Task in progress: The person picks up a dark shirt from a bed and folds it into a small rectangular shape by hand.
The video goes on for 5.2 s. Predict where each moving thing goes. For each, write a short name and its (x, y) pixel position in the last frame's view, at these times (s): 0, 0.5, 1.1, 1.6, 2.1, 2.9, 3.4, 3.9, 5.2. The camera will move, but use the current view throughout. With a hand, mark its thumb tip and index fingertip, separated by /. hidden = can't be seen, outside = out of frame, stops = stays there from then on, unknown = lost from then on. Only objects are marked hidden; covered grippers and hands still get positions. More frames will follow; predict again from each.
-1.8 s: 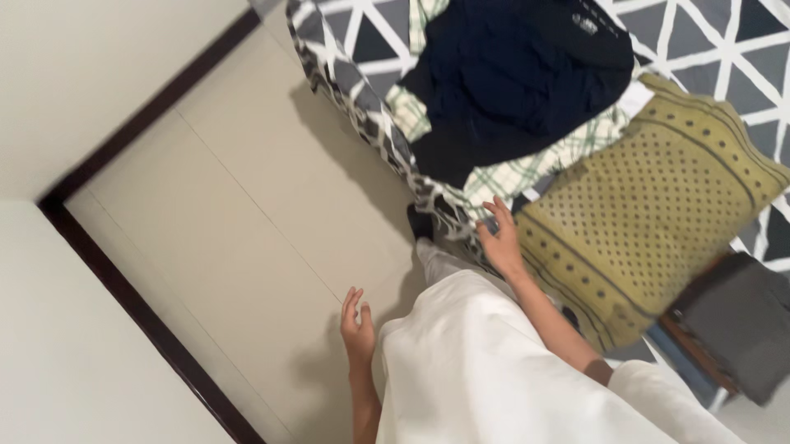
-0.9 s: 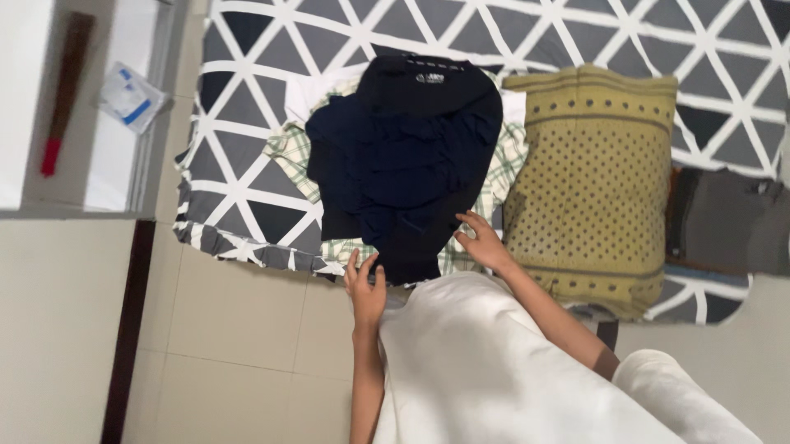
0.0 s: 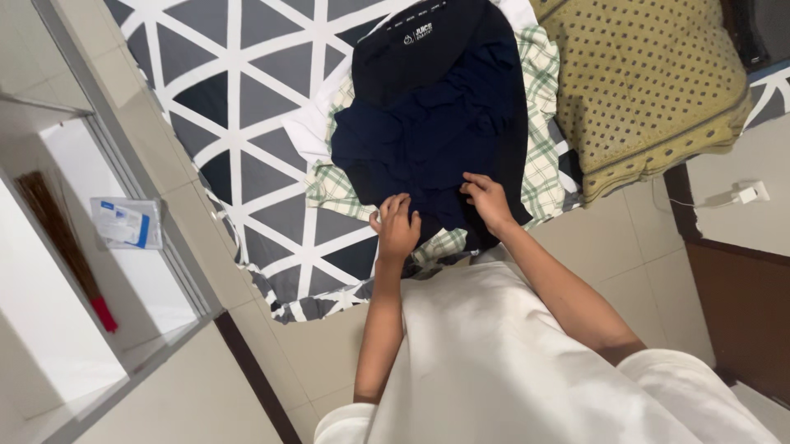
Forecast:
navy blue garment: (426, 142) (428, 157) (481, 235) (498, 276) (403, 276) (244, 260) (214, 280) stops
black long-sleeve shirt: (417, 52) (417, 52) (417, 52) (417, 52) (417, 52) (417, 52) (417, 52) (362, 138) (361, 258)
left hand: (416, 214)/(408, 200) (405, 247)/(401, 241) (501, 307)/(502, 281) (545, 332)/(532, 321) (437, 314)/(417, 300) (292, 260)/(280, 244) (310, 186)/(293, 177) (306, 143)/(291, 141) (346, 329)/(317, 297)
right hand: (469, 184)/(463, 175) (481, 205)/(468, 199) (551, 319)/(537, 324) (544, 279)/(529, 253) (437, 275)/(428, 276) (338, 253)/(343, 235) (355, 211)/(358, 191) (380, 188)/(384, 163) (340, 324)/(346, 318)

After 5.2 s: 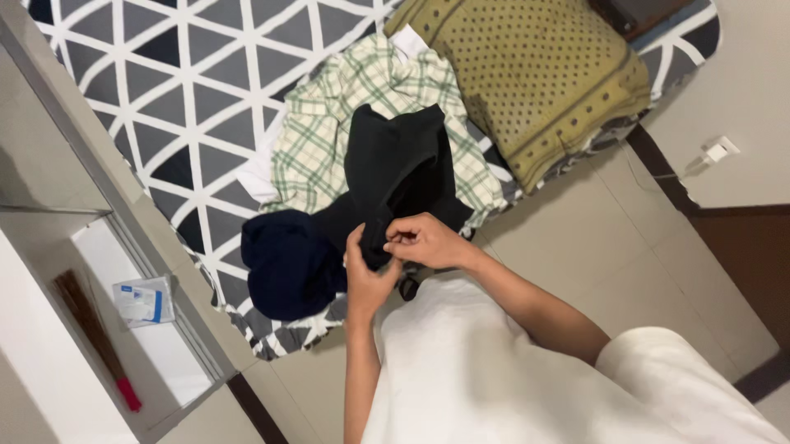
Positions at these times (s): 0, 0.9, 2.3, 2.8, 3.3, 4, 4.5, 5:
black long-sleeve shirt: (397, 179) (425, 260) (661, 383) (672, 357) (722, 260) outside outside outside
left hand: (396, 255)/(367, 228) (376, 379)/(365, 365) (604, 403)/(609, 396) (558, 376)/(571, 362) (572, 252)/(574, 242) (609, 181)/(606, 169) (627, 89)/(624, 77) outside
right hand: (391, 251)/(396, 248) (516, 302)/(511, 290) outside outside outside outside outside outside

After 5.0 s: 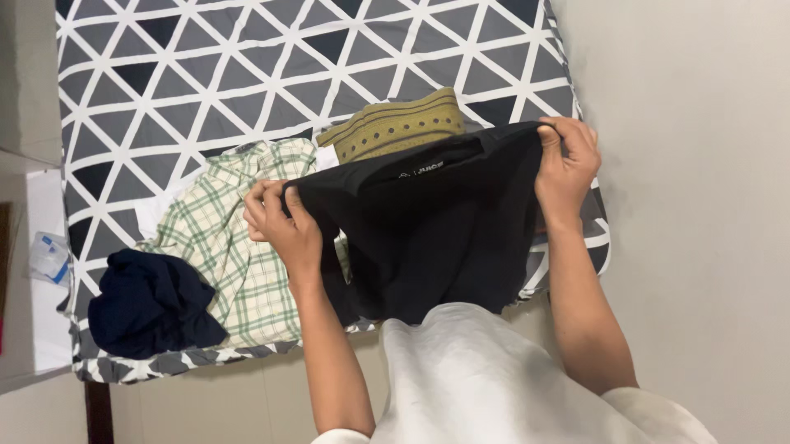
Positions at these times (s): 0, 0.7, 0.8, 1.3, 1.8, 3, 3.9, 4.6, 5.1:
black long-sleeve shirt: (432, 228) (426, 199) (434, 204) (443, 213) (470, 274) outside outside outside outside
left hand: (291, 189)/(290, 186) (360, 178)/(356, 176) (398, 200)/(392, 194) (400, 230)/(409, 229) (454, 253)/(473, 202) outside outside outside outside
right hand: (538, 124)/(543, 121) (465, 144)/(479, 126) (439, 178)/(435, 178) (434, 223)/(431, 216) (508, 355)/(493, 343) (511, 421)/(526, 406) outside outside outside

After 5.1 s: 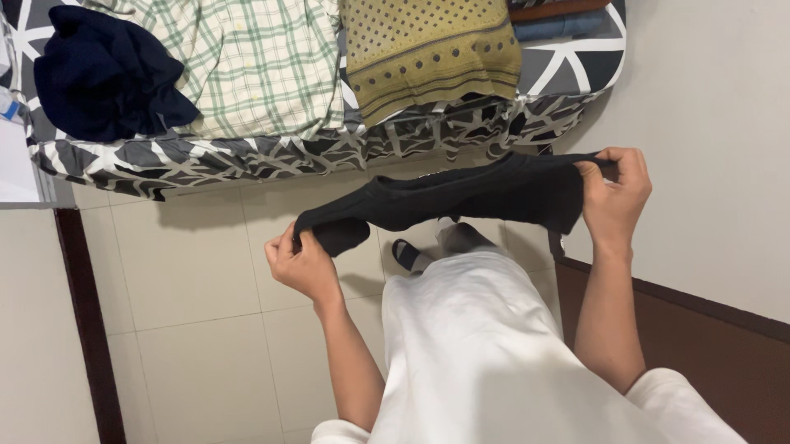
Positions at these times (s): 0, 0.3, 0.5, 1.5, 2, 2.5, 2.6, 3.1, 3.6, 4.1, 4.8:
black long-sleeve shirt: (457, 197) (462, 179) (468, 141) outside outside outside outside outside outside outside (437, 14)
left hand: (304, 222)/(300, 217) (308, 210)/(305, 203) (308, 172)/(306, 164) outside outside outside outside outside outside (360, 14)/(328, 4) (341, 102)/(335, 109)
right hand: (579, 157)/(599, 162) (588, 152)/(600, 145) (616, 106)/(624, 101) unknown

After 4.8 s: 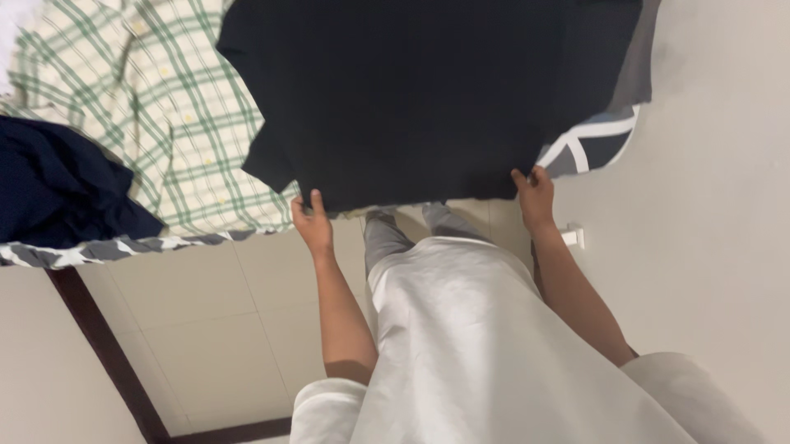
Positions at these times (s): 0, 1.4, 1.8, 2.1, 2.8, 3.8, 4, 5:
black long-sleeve shirt: (426, 86) (412, 50) (362, 58) (324, 70) (399, 32) (432, 12) (428, 0) (417, 7)
left hand: (314, 191)/(310, 194) (250, 151)/(242, 152) (14, 116)/(7, 115) outside (405, 111)/(426, 88) outside outside outside
right hand: (512, 174)/(517, 171) (340, 189)/(339, 171) (278, 176)/(277, 164) (254, 164)/(252, 149) (458, 71)/(469, 53) (363, 100)/(364, 62) (316, 80)/(297, 50) (301, 57)/(284, 40)

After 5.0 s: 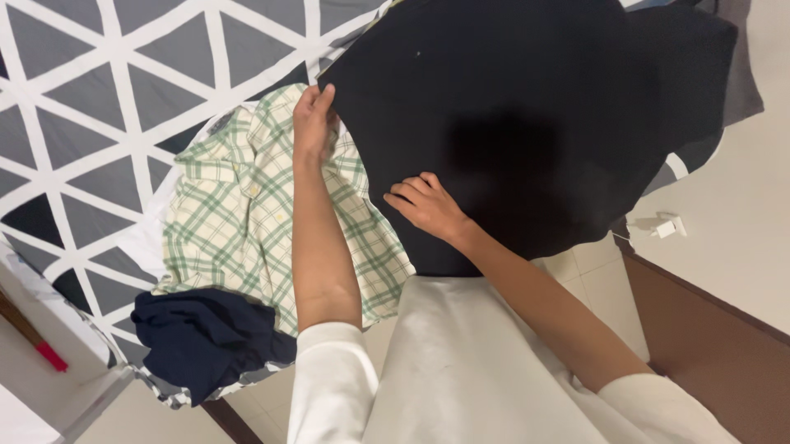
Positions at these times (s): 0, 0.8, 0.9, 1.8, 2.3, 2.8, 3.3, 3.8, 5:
black long-sleeve shirt: (494, 130) (503, 136) (503, 136) (501, 148) (640, 185) (657, 175) (673, 165) (577, 137) (559, 159)
left hand: (331, 87)/(334, 91) (470, 202)/(452, 165) (475, 201)/(455, 163) (713, 209)/(707, 181) (742, 176)/(727, 152) (752, 145)/(732, 119) (692, 207)/(711, 169) (570, 208)/(515, 217) (514, 244)/(506, 243)
right hand: (403, 204)/(388, 196) (540, 209)/(565, 185) (546, 212)/(569, 187) (685, 195)/(681, 189) outside unknown

